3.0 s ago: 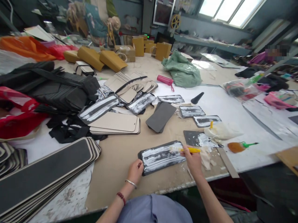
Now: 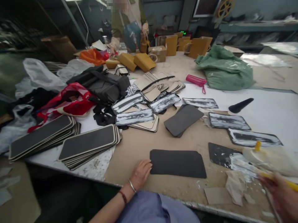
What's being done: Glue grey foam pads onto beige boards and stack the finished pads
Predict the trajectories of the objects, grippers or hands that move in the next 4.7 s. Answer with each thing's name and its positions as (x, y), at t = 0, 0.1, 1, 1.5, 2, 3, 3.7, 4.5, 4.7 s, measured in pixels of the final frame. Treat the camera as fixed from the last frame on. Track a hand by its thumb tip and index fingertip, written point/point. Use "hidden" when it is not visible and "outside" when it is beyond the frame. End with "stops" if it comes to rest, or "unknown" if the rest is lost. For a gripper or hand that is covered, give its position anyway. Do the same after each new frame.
yellow-handled glue brush: hidden hidden (218, 166) (167, 172) (218, 182) hidden (177, 166) stops
left hand: (149, 168)/(153, 166) (151, 172)/(155, 167) (151, 173)/(155, 169) (144, 166)/(152, 166) (145, 167)/(152, 168) (150, 172)/(154, 168) (149, 165)/(152, 164) stops

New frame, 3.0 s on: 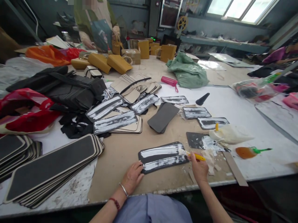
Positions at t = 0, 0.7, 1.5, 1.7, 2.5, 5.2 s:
grey foam pad: (163, 157) (165, 155) (165, 155) (165, 155) (165, 155) (44, 138)
left hand: (141, 173)/(145, 169) (139, 167)/(141, 165) (140, 165)/(143, 161) (140, 165)/(143, 161) (141, 163)/(143, 160) (43, 154)/(45, 157)

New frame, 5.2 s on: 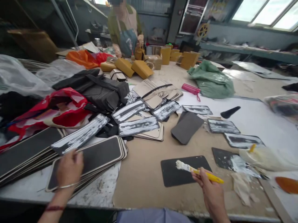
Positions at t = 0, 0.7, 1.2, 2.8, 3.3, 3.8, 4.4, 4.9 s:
yellow-handled glue brush: (199, 173) (184, 166) (221, 165) (276, 168) (271, 161) (230, 165) (181, 169) (211, 167)
grey foam pad: (186, 170) (192, 170) (195, 171) hidden (199, 170) (194, 172) (190, 172) (190, 172)
left hand: (83, 151)/(83, 153) (167, 184)/(169, 179) (167, 183)/(169, 179) unknown
right hand: (201, 169)/(199, 169) (184, 163)/(183, 164) (221, 161)/(217, 163) (274, 167)/(268, 166) (270, 162)/(266, 162) unknown

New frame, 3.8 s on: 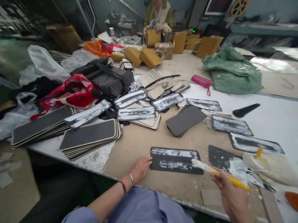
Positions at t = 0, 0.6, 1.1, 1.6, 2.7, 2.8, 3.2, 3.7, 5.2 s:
yellow-handled glue brush: (219, 162) (165, 156) (198, 161) hidden (212, 179) (217, 180) (213, 175) (190, 171) (202, 173)

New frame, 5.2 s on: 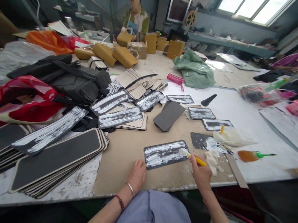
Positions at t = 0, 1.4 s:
yellow-handled glue brush: (193, 157) (192, 166)
left hand: (142, 171)/(148, 168) (148, 164)/(147, 167)
right hand: (193, 156)/(193, 155) (192, 161)/(190, 163)

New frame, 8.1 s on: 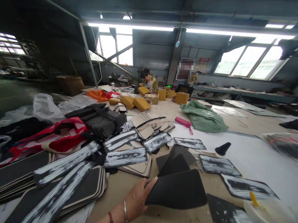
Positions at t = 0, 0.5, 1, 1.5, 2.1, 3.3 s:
small stack of grey foam pads: (176, 190) outside outside outside stops
left hand: (143, 203)/(156, 178) outside/(138, 208) outside/(150, 211) outside outside outside

